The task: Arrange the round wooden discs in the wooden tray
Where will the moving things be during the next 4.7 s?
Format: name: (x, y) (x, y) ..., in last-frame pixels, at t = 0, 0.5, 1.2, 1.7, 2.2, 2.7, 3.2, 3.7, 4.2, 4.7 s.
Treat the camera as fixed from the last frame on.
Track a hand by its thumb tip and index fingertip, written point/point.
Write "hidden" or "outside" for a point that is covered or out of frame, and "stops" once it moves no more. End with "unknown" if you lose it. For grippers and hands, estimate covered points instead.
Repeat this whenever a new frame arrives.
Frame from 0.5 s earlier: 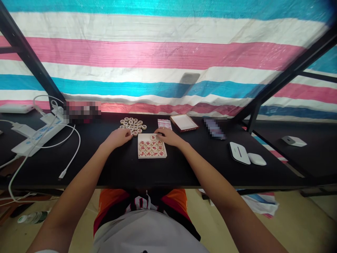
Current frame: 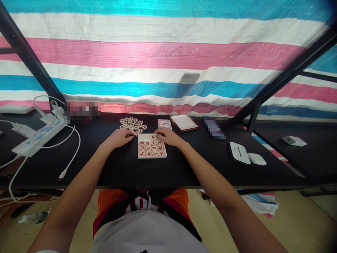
left hand: (133, 137)/(134, 137) (133, 137)/(135, 136) (133, 135)/(132, 137) (134, 136)/(131, 139) (143, 139)/(143, 141) (151, 146)/(153, 139) (152, 148)/(155, 141) (151, 144)/(150, 139) (137, 130)/(138, 130) (134, 137)/(136, 136)

